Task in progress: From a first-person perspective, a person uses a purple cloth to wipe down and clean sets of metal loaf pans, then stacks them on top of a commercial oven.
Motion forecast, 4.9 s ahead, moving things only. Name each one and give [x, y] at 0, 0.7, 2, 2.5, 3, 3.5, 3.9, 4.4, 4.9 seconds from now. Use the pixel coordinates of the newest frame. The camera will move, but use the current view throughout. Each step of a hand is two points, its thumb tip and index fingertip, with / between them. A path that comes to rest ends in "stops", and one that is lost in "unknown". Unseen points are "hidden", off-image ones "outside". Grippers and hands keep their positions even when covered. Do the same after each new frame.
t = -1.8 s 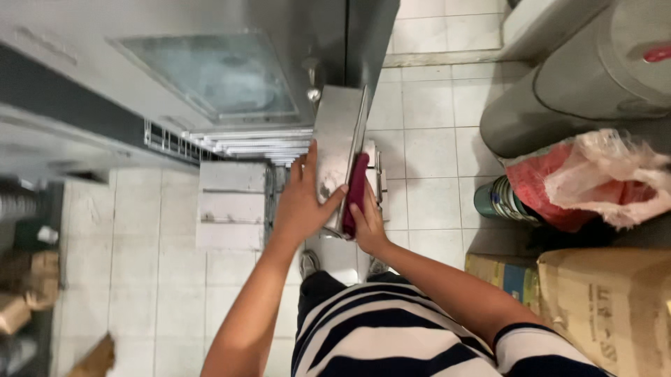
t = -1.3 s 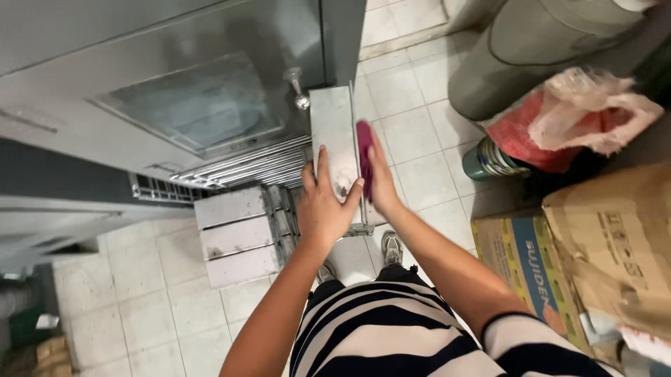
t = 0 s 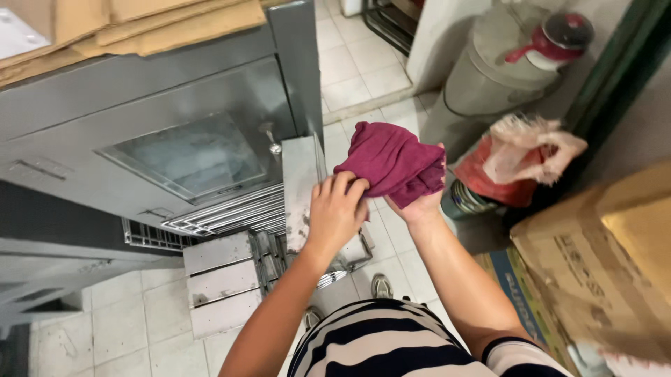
purple cloth: [393, 162] [345, 134] [184, 78] [243, 139] [218, 127] [200, 120] [173, 135] [169, 138] [177, 203]
left hand: [367, 214]/[365, 192] [308, 161]/[288, 102] [63, 44]/outside [177, 76]/[132, 8] [152, 35]/[167, 24] [97, 71]/outside outside outside outside
right hand: [447, 150]/[402, 141] [370, 155]/[336, 101] [297, 57]/outside [220, 25]/outside [259, 45]/[219, 16] [263, 7]/[236, 1] [283, 68]/[299, 62] [362, 16]/outside [354, 28]/[346, 22]

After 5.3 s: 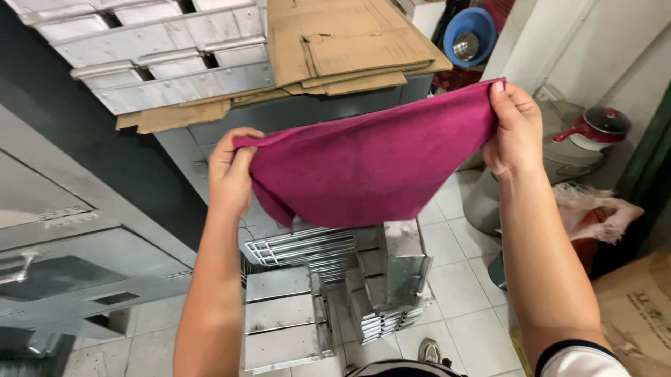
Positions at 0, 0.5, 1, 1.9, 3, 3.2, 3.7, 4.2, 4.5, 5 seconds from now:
purple cloth: [367, 168] [378, 164] [379, 193] [360, 156] [419, 102] [424, 170] [402, 231] [401, 216] [396, 210] [399, 210]
left hand: [259, 154]/[260, 137] [266, 141]/[272, 134] [387, 141]/[385, 128] [351, 86]/[353, 81] [372, 77]/[375, 78] [372, 194]/[378, 187] [373, 272]/[378, 268] [370, 195]/[370, 192] [364, 186]/[364, 183] [368, 259]/[368, 242]
right hand: [497, 92]/[491, 96] [546, 90]/[535, 83] [395, 134]/[384, 133] [381, 195]/[384, 167] unknown

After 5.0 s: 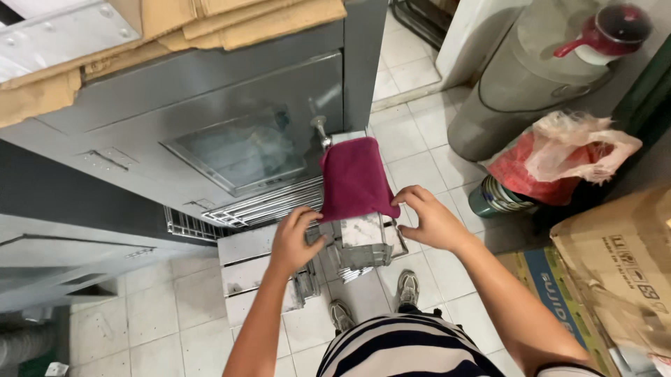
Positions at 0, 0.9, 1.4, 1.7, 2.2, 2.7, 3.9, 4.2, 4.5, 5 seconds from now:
purple cloth: [356, 180] [363, 167] [362, 189] [359, 191] [352, 180] [360, 178] [403, 167] [418, 193] [382, 190] [378, 185]
metal loaf pan set: [362, 230] [362, 230] [362, 230] [362, 230] [362, 230] [362, 230] [362, 230] [390, 184] [388, 178] [385, 172]
left hand: [324, 239]/[323, 222] [294, 136]/[295, 122] [318, 222]/[323, 214] [316, 213]/[319, 205] [312, 183]/[311, 177] [333, 212]/[341, 192] [378, 153]/[379, 129] [387, 211]/[347, 178] [385, 210]/[345, 175] [381, 207]/[346, 174]
right hand: [402, 233]/[394, 210] [426, 110]/[424, 97] [413, 203]/[409, 193] [409, 196]/[405, 189] [388, 164]/[389, 158] [389, 204]/[396, 184] [403, 160]/[402, 140] [417, 190]/[420, 187] [386, 213]/[381, 197] [379, 187]/[380, 170]

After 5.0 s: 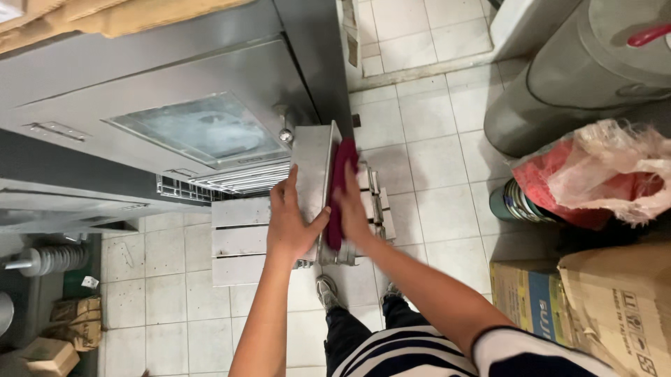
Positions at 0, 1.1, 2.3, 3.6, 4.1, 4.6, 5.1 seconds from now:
purple cloth: [342, 186] [348, 160] [395, 240] [392, 207] [392, 231] [401, 229] [389, 221]
metal loaf pan set: [317, 188] [320, 192] [328, 216] [324, 197] [324, 203] [317, 217] [326, 215]
left hand: [329, 218]/[295, 174] [331, 227]/[300, 179] [297, 261]/[328, 200] [330, 232]/[332, 181] [333, 230]/[334, 180] [314, 249]/[341, 203] [301, 237]/[350, 224]
right hand: [339, 191]/[350, 167] [358, 147]/[358, 139] [417, 234]/[414, 218] [394, 201]/[392, 185] [387, 215]/[381, 217] [391, 204]/[383, 192] [398, 213]/[395, 200]

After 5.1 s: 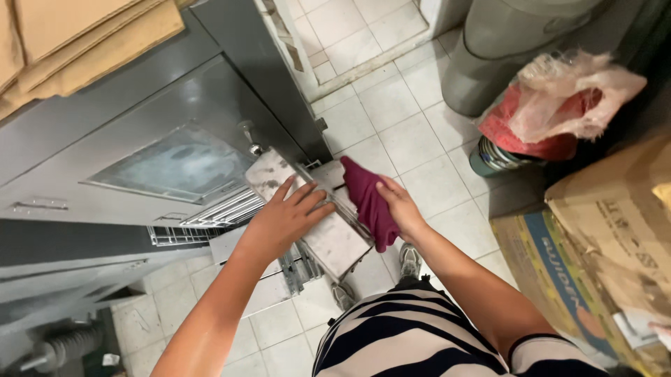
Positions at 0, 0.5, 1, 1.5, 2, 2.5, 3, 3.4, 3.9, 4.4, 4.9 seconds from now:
purple cloth: [369, 201] [348, 211] [333, 197] [324, 170] [342, 214] [374, 163] [354, 226] [351, 237] [354, 203] [351, 204] [351, 210]
left hand: [291, 239]/[331, 212] [297, 219]/[325, 200] [301, 220]/[275, 200] [306, 217]/[279, 197] [300, 216]/[274, 198] [304, 219]/[277, 197] [291, 228]/[269, 199] [293, 229]/[289, 203] [292, 228]/[290, 203] [296, 231]/[294, 208] [298, 229]/[297, 206]
right hand: [374, 190]/[368, 181] [343, 205]/[341, 191] [335, 187]/[330, 170] [321, 161]/[323, 140] [338, 203]/[341, 193] [378, 149]/[366, 146] [345, 223]/[349, 206] [345, 233]/[350, 217] [348, 194]/[350, 189] [349, 194]/[354, 188] [346, 197]/[343, 186]

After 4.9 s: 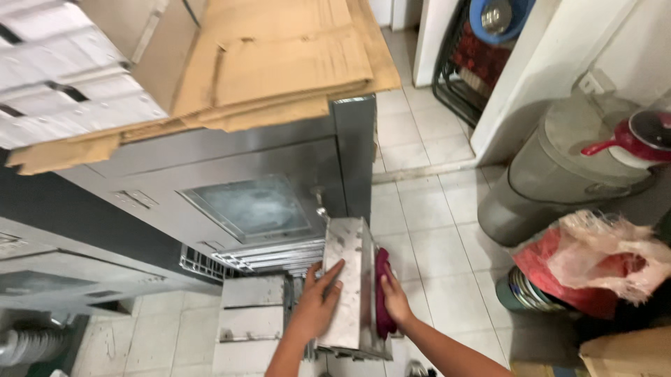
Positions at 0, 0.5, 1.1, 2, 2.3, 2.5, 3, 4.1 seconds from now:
purple cloth: [383, 292] [372, 294] [360, 252] [361, 269] [375, 291] [376, 272] [398, 309] [374, 296]
metal loaf pan set: [349, 286] [345, 288] [348, 287] [359, 285] [360, 285] [358, 282] [363, 292] [343, 282]
left hand: [339, 291]/[342, 270] [340, 288]/[344, 266] [345, 283]/[326, 252] [355, 286]/[338, 260] [359, 288]/[341, 264] [354, 285]/[336, 263] [359, 294]/[339, 264] [340, 286]/[345, 270]
right hand: [383, 278]/[380, 267] [379, 283]/[376, 265] [356, 244]/[355, 227] [357, 280]/[352, 257] [378, 299]/[371, 276] [382, 264]/[376, 250] [395, 304]/[396, 291] [379, 296]/[375, 279]

